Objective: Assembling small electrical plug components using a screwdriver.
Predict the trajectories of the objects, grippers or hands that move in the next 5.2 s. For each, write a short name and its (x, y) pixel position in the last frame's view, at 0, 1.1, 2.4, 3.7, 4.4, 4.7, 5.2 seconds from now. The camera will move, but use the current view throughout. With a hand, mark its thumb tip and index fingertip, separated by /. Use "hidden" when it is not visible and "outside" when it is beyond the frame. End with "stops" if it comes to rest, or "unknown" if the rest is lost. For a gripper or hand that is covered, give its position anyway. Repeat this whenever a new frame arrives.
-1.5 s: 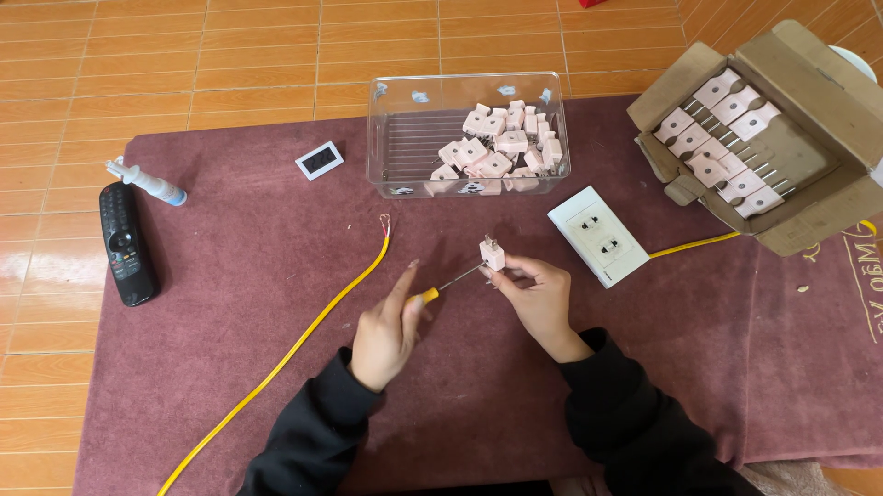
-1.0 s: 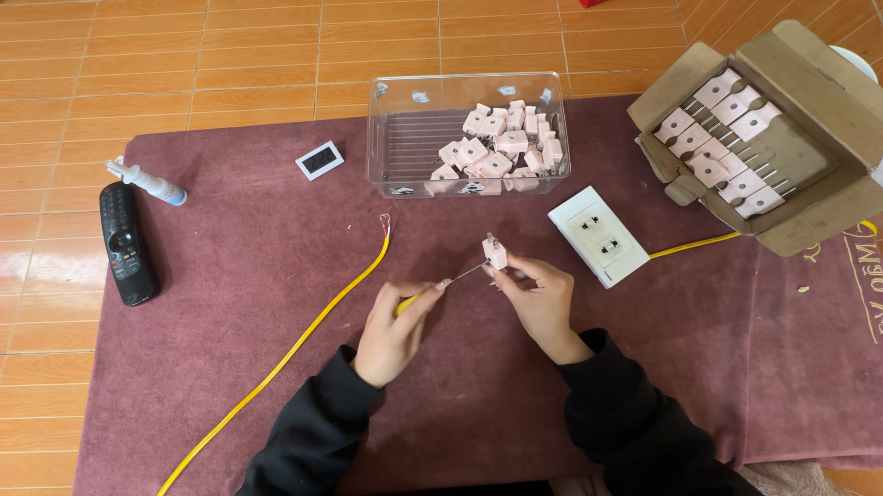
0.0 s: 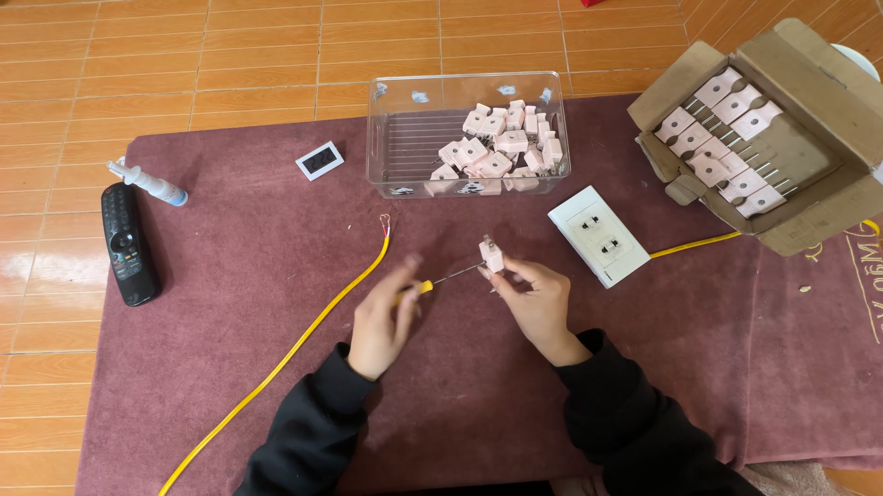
yellow-handled screwdriver: (430, 285) (432, 287) (441, 295) (440, 290) (444, 294) stops
pink two-pin plug: (491, 255) (490, 258) (493, 258) (779, 155) (782, 145) stops
left hand: (414, 291)/(415, 259) (416, 294)/(413, 256) (427, 313)/(455, 305) (433, 303)/(439, 286) (437, 309)/(445, 291) stops
right hand: (488, 272)/(499, 253) (489, 274)/(499, 258) (491, 277)/(502, 261) (789, 160)/(808, 148) (771, 143)/(783, 120) (750, 181)/(777, 155) (491, 150)/(477, 124)

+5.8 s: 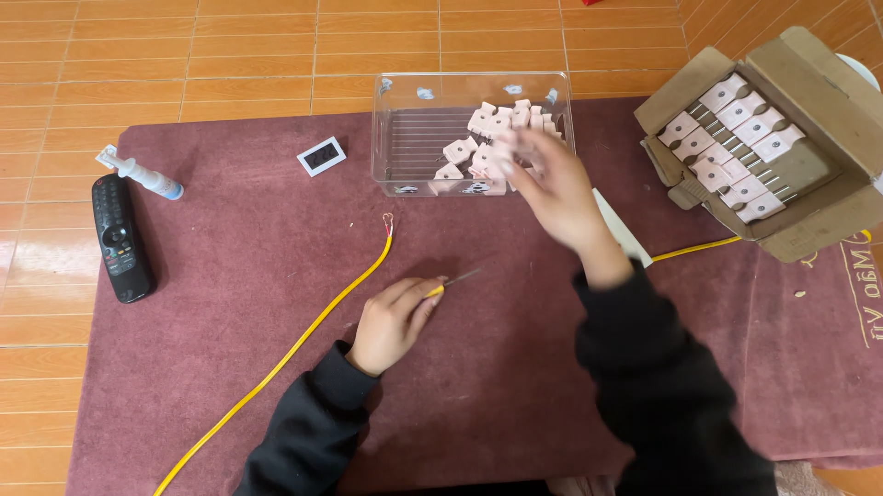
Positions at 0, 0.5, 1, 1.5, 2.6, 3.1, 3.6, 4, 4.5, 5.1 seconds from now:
pink two-pin plug housing: (504, 149) (500, 254) (492, 259) (498, 253) (497, 255) stops
left hand: (438, 298)/(444, 284) (440, 299)/(441, 285) (428, 304)/(445, 291) (429, 292)/(428, 268) (435, 291)/(426, 254) (415, 281)/(424, 275) (425, 288)/(427, 279) (434, 290)/(432, 271) (425, 284)/(431, 274) (430, 291)/(432, 269)
right hand: (499, 166)/(505, 134) (518, 254)/(494, 252) (510, 260)/(491, 254) (506, 269)/(508, 246) (503, 269)/(503, 250) stops

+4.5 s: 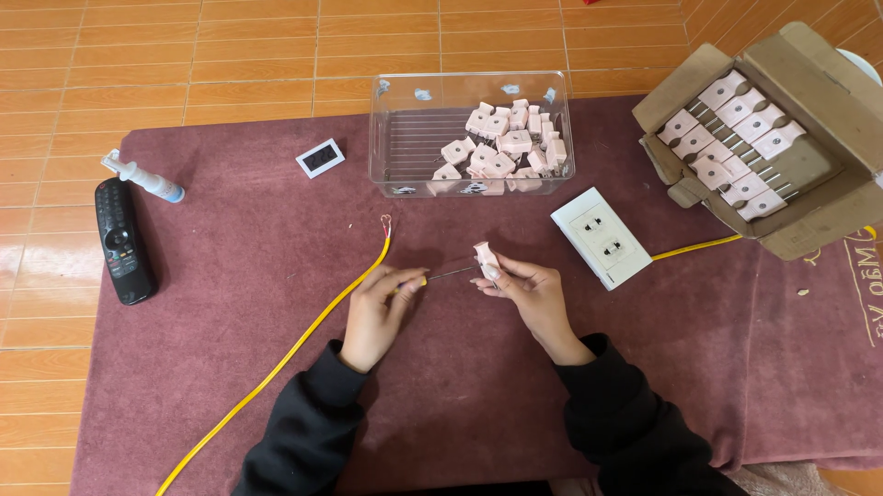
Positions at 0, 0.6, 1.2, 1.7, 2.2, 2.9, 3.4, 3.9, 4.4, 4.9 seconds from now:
yellow-handled screwdriver: (424, 280) (426, 281) (423, 283) (421, 288) (418, 287) (421, 287) (426, 287) (428, 299) (419, 288) (432, 294)
pink two-pin plug housing: (487, 260) (488, 260) (487, 261) (487, 265) (490, 268) (488, 282) (480, 287) (461, 298) stops
left hand: (418, 283)/(425, 272) (424, 289)/(426, 268) (429, 289)/(426, 268) (404, 276)/(419, 292) (399, 275)/(417, 290) (402, 277)/(418, 288) (431, 296)/(436, 280) (442, 307)/(436, 299) (436, 296)/(437, 296) (452, 308)/(444, 304)
right hand: (491, 272)/(491, 253) (492, 270)/(493, 252) (491, 271)/(492, 252) (485, 277)/(481, 254) (487, 278)/(485, 257) (476, 287)/(480, 269) (472, 290)/(470, 276) (464, 306)/(460, 288) (475, 284)/(473, 264) (452, 312)/(451, 276)

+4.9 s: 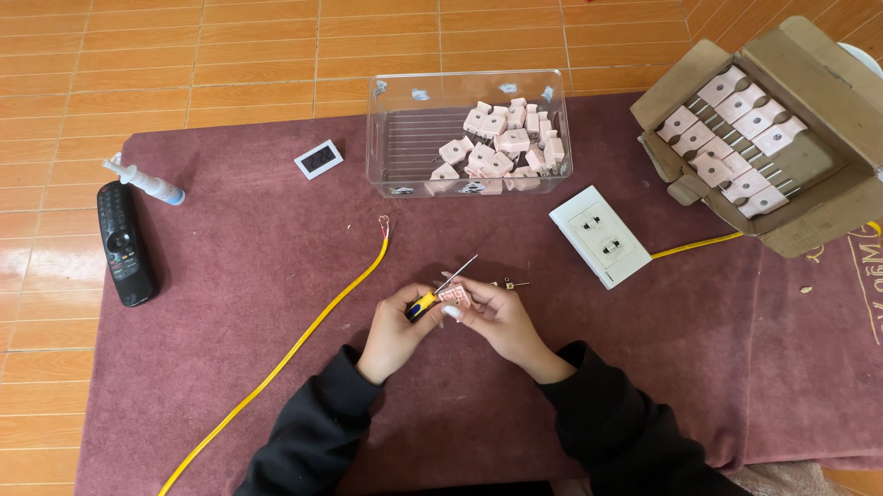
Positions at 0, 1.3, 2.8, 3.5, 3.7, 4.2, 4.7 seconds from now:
yellow-handled screwdriver: (433, 295) (402, 274) (410, 282) (426, 287) (427, 290) (430, 290) (428, 297)
pink two-pin plug housing: (455, 296) (513, 233) stops
metal plug pin: hidden (486, 288) (479, 298) (489, 269) (490, 272) (490, 278) (491, 282)
left hand: (453, 309)/(445, 304) (426, 286)/(425, 275) (428, 294)/(430, 287) (426, 297)/(430, 283) (425, 297)/(430, 288) (424, 300)/(436, 291) (409, 283)/(424, 288)
right hand: (453, 312)/(452, 276) (517, 244)/(529, 220) (484, 305)/(481, 304) (500, 268)/(494, 255) (500, 270)/(497, 260) (501, 269)/(498, 262) (498, 276)/(498, 268)

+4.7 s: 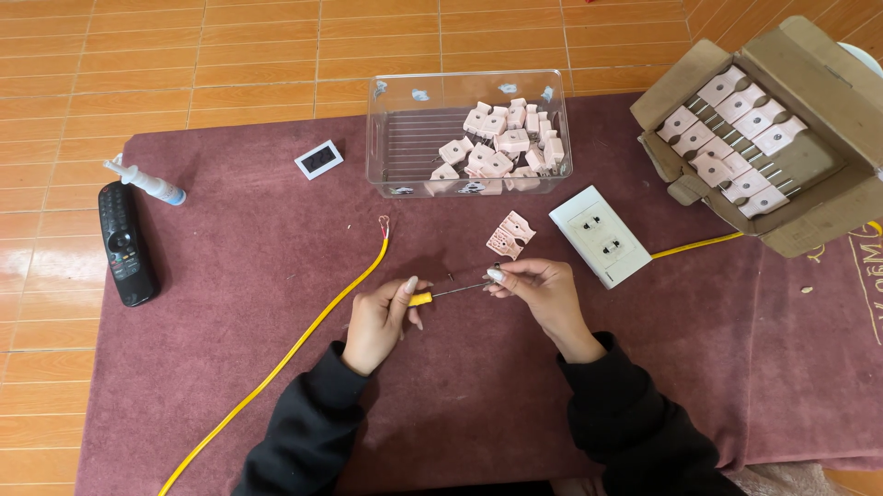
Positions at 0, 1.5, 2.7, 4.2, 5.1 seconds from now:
yellow-handled screwdriver: (429, 296) (419, 287) (433, 305) (447, 326) (430, 290)
metal plug pin: hidden (513, 287) (448, 331) (456, 337) (500, 263)
left hand: (410, 282)/(426, 287) (399, 273)/(416, 287) (449, 313)/(453, 320) (446, 324)/(443, 323) (430, 302)/(429, 288)
right hand: (500, 275)/(499, 267) (511, 280)/(515, 262) (457, 341)/(453, 336) (456, 340)/(456, 329) (511, 260)/(509, 255)

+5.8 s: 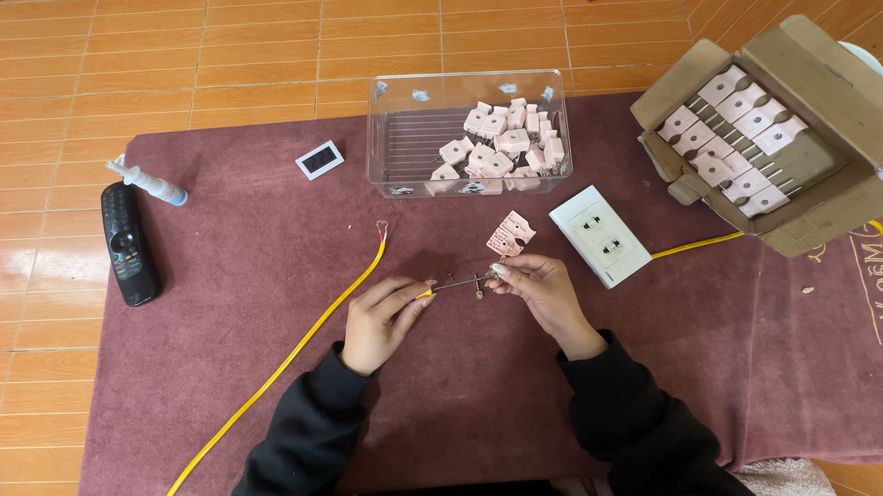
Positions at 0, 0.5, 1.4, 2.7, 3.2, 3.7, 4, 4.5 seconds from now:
yellow-handled screwdriver: (429, 292) (428, 296) (428, 292) (426, 294) (411, 268) stops
yellow electrical cable: (288, 361) (288, 361) (288, 361) (288, 361) (288, 361) (296, 348) (216, 339) (334, 354)
left hand: (428, 297)/(434, 289) (411, 288)/(426, 289) (411, 284)/(424, 289) (412, 285)/(428, 290) (409, 275)/(404, 262) (328, 327)/(326, 320) (244, 255)/(241, 247) (430, 303)/(444, 287)

